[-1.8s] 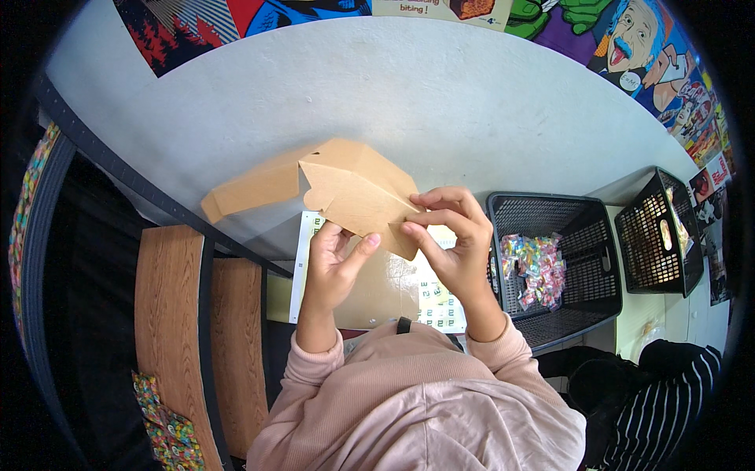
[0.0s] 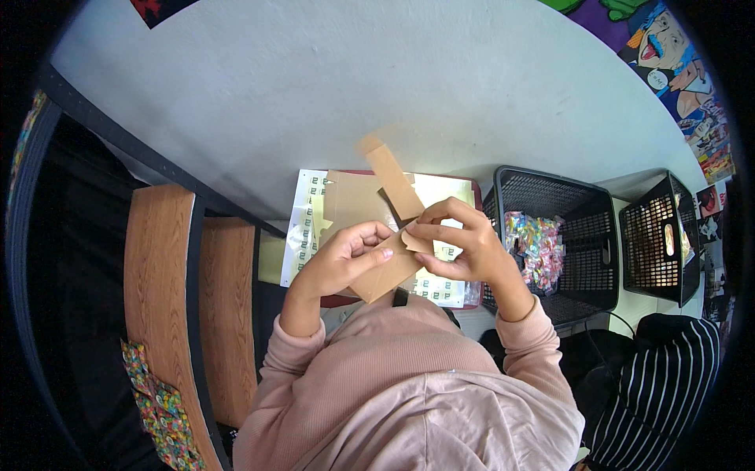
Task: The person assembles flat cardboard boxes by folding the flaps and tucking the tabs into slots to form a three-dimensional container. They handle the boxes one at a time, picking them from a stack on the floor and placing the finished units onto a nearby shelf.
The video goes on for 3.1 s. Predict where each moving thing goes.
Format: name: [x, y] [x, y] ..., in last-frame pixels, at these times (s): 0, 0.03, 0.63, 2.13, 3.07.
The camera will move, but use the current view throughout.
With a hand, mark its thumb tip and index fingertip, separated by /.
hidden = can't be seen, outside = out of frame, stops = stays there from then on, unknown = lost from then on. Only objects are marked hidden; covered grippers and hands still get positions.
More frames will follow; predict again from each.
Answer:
brown cardboard box: [389, 241] [387, 243] [389, 248] [387, 238] [391, 257]
left hand: [390, 255]/[397, 246] [391, 254]/[398, 248] [392, 249]/[396, 253] [389, 230]/[383, 239] [392, 246]/[399, 248]
right hand: [424, 255]/[417, 230] [426, 256]/[417, 233] [429, 266]/[417, 256] [421, 258]/[419, 251] [393, 279]/[407, 221]

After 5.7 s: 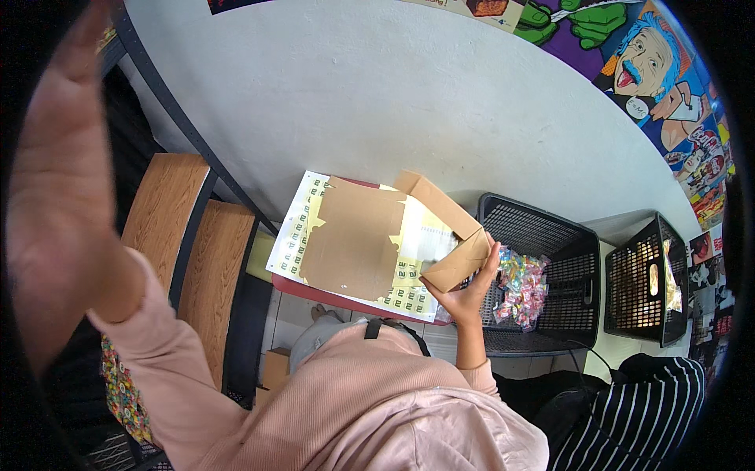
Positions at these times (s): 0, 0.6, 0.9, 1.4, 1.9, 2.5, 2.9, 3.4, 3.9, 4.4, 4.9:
brown cardboard box: [454, 241] [391, 203] [367, 202] [342, 225] [335, 253] [351, 216] [357, 195] [356, 189] [349, 173] [335, 208] [333, 178]
right hand: [425, 280]/[499, 243] [386, 270]/[423, 270] [362, 281]/[408, 255] [436, 201]/[410, 190] [376, 227]/[381, 189] [399, 196]/[388, 176] [402, 209]/[394, 189] [402, 212]/[398, 194] [398, 206]/[399, 191] [385, 210]/[383, 198] [369, 218]/[378, 204]

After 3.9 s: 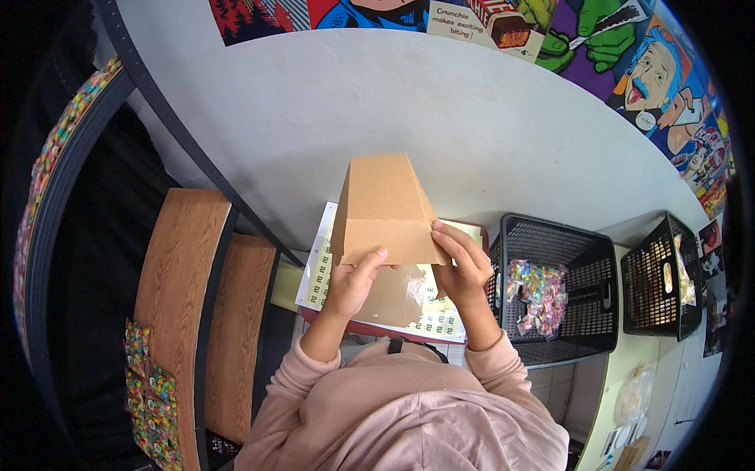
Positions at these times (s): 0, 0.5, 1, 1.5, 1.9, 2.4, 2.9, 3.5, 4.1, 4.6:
brown cardboard box: [385, 215] [376, 254] [372, 223] [383, 207] [388, 201] [389, 199] [389, 206] [392, 221] [385, 237] [346, 280]
left hand: [380, 253]/[381, 226] [380, 258]/[369, 227] [387, 254]/[384, 229] [401, 240]/[403, 222] [400, 237]/[400, 222] [401, 229]/[400, 213] [402, 231]/[401, 215] [401, 231]/[402, 217] [394, 244]/[396, 229] [359, 287]/[359, 272]
right hand: [434, 244]/[436, 231] [424, 251]/[424, 242] [412, 261]/[419, 247] [419, 233]/[432, 226] [417, 234]/[429, 226] [418, 223]/[425, 215] [423, 222]/[426, 220] [417, 233]/[419, 221] [406, 255]/[416, 237] [372, 288]/[375, 274]

